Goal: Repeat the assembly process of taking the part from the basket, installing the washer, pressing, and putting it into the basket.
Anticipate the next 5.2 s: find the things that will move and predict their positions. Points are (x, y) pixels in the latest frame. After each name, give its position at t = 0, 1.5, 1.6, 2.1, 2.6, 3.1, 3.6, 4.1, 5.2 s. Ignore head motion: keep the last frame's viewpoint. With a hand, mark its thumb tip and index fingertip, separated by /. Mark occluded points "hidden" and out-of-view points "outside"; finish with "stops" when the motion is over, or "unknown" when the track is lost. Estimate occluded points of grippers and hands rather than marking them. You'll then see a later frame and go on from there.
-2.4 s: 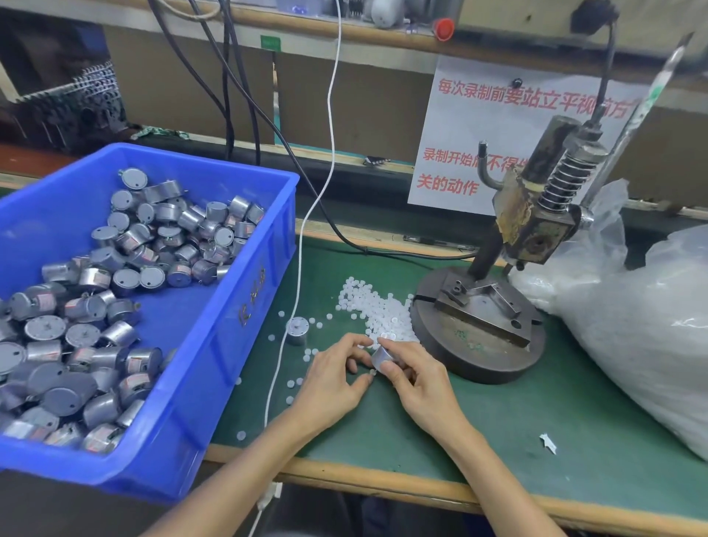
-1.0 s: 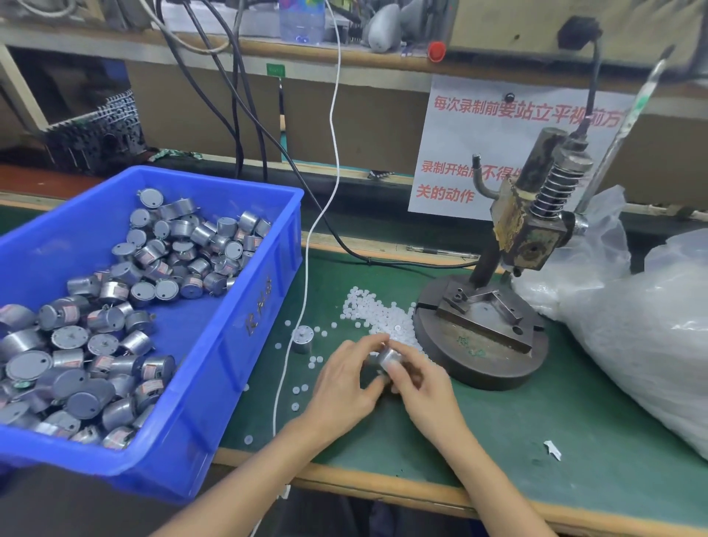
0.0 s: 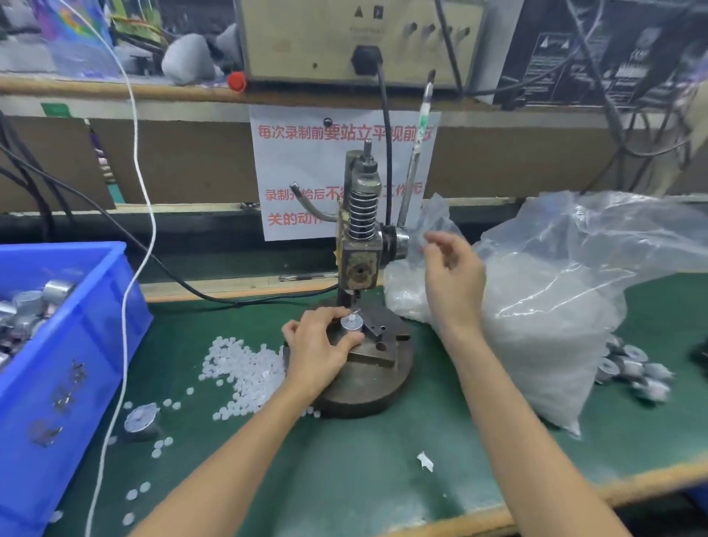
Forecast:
small silver cylindrical motor: (352, 324) (395, 386) (441, 414) outside hidden hidden hidden hidden hidden
small white plastic washer: (352, 320) (397, 382) (442, 411) hidden hidden hidden hidden hidden hidden
left hand: (363, 329)/(350, 310) (402, 400)/(395, 374) (442, 431)/(438, 402) outside outside (520, 480)/(503, 490) (264, 350)/(264, 344) outside (103, 278)/(114, 315)
right hand: (427, 248)/(418, 234) (405, 375)/(389, 376) (441, 394)/(428, 412) outside outside (576, 431)/(598, 485) (260, 346)/(274, 385) outside (86, 322)/(105, 292)

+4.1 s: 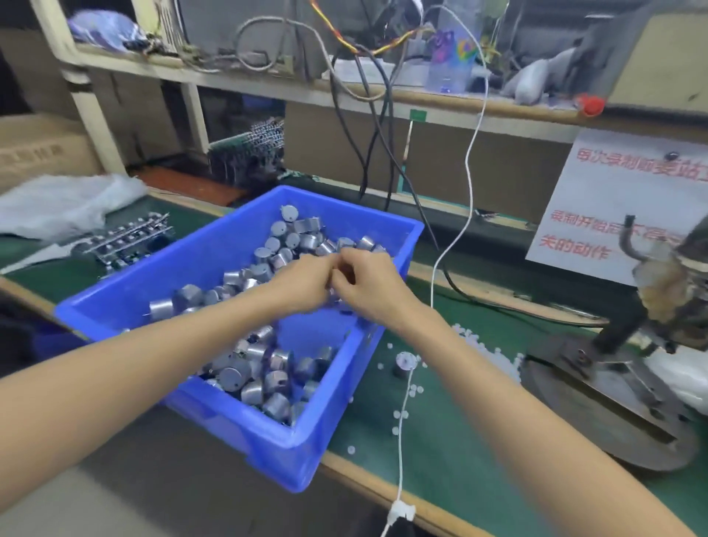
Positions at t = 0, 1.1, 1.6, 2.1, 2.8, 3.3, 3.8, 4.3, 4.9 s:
small silver cylindrical motor: hidden (478, 283) (553, 454) (542, 457) (543, 448) (530, 447) (539, 446) (530, 446) (562, 442)
left hand: (323, 287)/(334, 279) (477, 251)/(470, 281) (487, 397)/(477, 391) (490, 397)/(499, 396) (492, 430)/(505, 427) (520, 452)/(517, 441) (511, 449)/(515, 438) (505, 450)/(514, 437) (564, 471)/(574, 427)
right hand: (335, 271)/(337, 278) (452, 279)/(462, 261) (527, 446)/(548, 427) (522, 447)/(535, 438) (537, 445)/(541, 434) (529, 445)/(528, 436) (537, 442)/(535, 435) (525, 451)/(521, 436) (571, 425)/(552, 425)

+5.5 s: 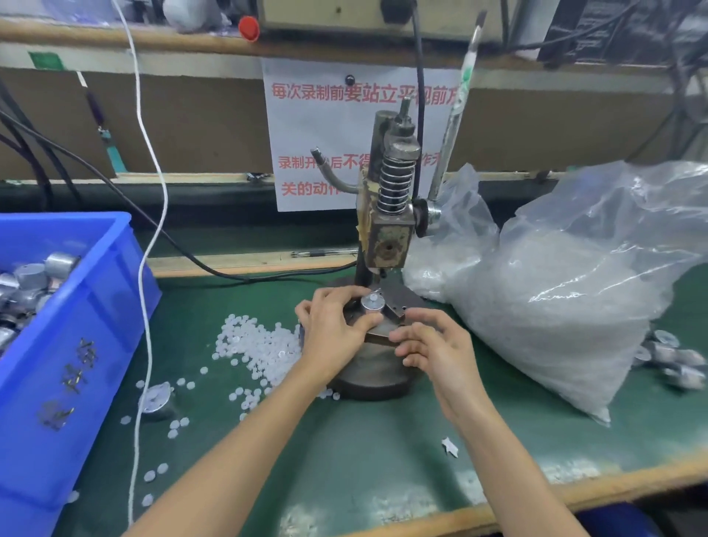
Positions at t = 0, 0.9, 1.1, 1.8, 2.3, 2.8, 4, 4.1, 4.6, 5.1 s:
small silver cylindrical motor: (373, 304) (373, 305) (374, 304) (434, 386) outside hidden hidden hidden hidden hidden
small silver cylindrical motor: hidden hidden hidden hidden hidden hidden hidden hidden outside (74, 296)
metal press lever with green and white tape: (457, 111) (527, 156) (464, 106) (453, 120) stops
small white plastic washer: (374, 298) (374, 299) (375, 298) (436, 383) hidden hidden hidden hidden hidden hidden
left hand: (381, 310)/(372, 290) (382, 309)/(370, 289) (383, 310)/(371, 289) (440, 403)/(436, 378) outside/(630, 520) outside outside outside outside (105, 305)/(67, 289)
right hand: (412, 328)/(404, 313) (476, 150)/(483, 167) (443, 159)/(453, 128) (437, 384)/(425, 379) outside outside outside outside outside (61, 280)/(80, 296)

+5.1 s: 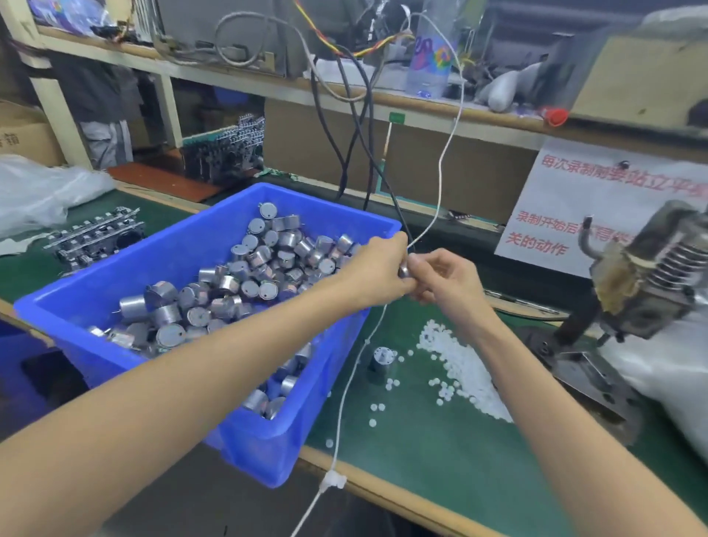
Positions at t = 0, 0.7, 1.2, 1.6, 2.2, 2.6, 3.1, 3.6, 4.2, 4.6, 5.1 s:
small silver cylindrical motor: (405, 268) (484, 404) (467, 403) (460, 404) stops
left hand: (418, 280)/(402, 262) (460, 410)/(461, 417) (443, 394)/(450, 400) (450, 404)/(452, 398) (448, 403)/(448, 395) (442, 406)/(452, 390) (443, 407)/(452, 395) (453, 407)/(448, 406) (440, 399)/(444, 394) (437, 407)/(450, 392) (449, 404)/(447, 398)
right hand: (406, 256)/(407, 269) (488, 404)/(488, 401) (470, 402)/(470, 399) (462, 403)/(459, 402) (465, 405)/(461, 403) (458, 408)/(455, 400) (463, 405)/(461, 408) (468, 400)/(465, 402) (462, 408)/(457, 401) (461, 409)/(457, 402) (468, 398)/(466, 400)

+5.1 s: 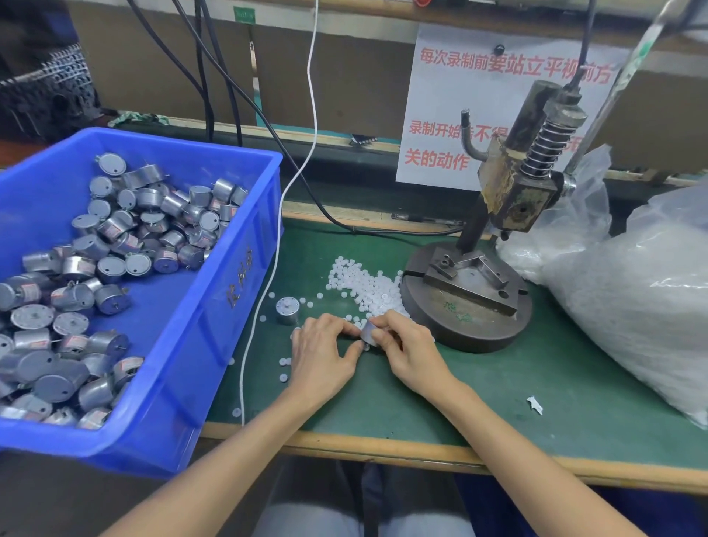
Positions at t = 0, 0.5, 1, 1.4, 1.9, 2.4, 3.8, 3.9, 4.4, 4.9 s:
small silver cylindrical motor: (371, 333) (367, 332) (366, 334) (403, 317) (475, 271) (476, 267) (526, 322) (571, 353) outside hidden
small white plastic washer: (366, 348) hidden hidden hidden (476, 267) (478, 262) (528, 320) (573, 352) hidden hidden
left hand: (360, 337)/(358, 331) (354, 337)/(359, 327) (352, 339)/(358, 326) (410, 332)/(404, 304) (483, 275)/(476, 256) (487, 274)/(473, 252) (530, 336)/(533, 311) (569, 369)/(580, 343) outside (621, 526)/outside
right hand: (377, 327)/(376, 329) (369, 341)/(365, 334) (368, 339)/(366, 332) (415, 303)/(407, 314) (493, 314)/(493, 296) (606, 118)/(625, 100) (532, 311)/(515, 304) (577, 339)/(555, 329) outside outside

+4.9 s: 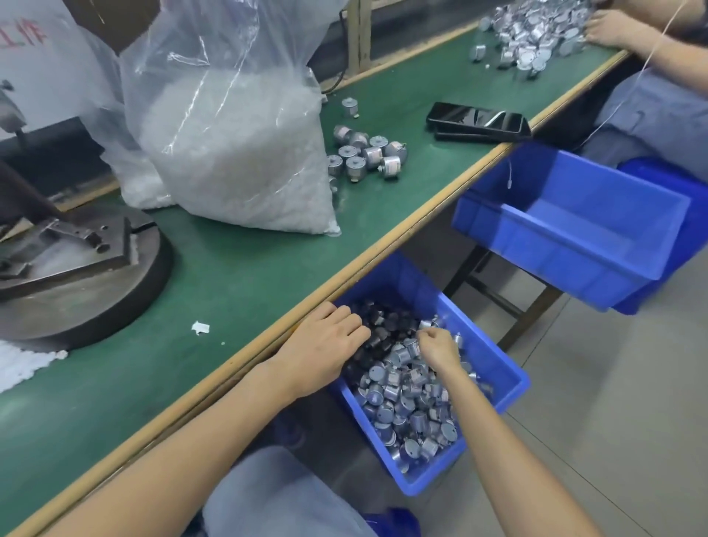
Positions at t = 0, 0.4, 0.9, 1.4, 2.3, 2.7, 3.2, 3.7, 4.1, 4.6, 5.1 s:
left hand: (331, 351)/(354, 347) (260, 299)/(263, 300) outside outside outside outside outside outside outside outside outside
right hand: (422, 336)/(411, 341) (336, 240)/(356, 269) outside outside outside outside outside outside outside outside outside

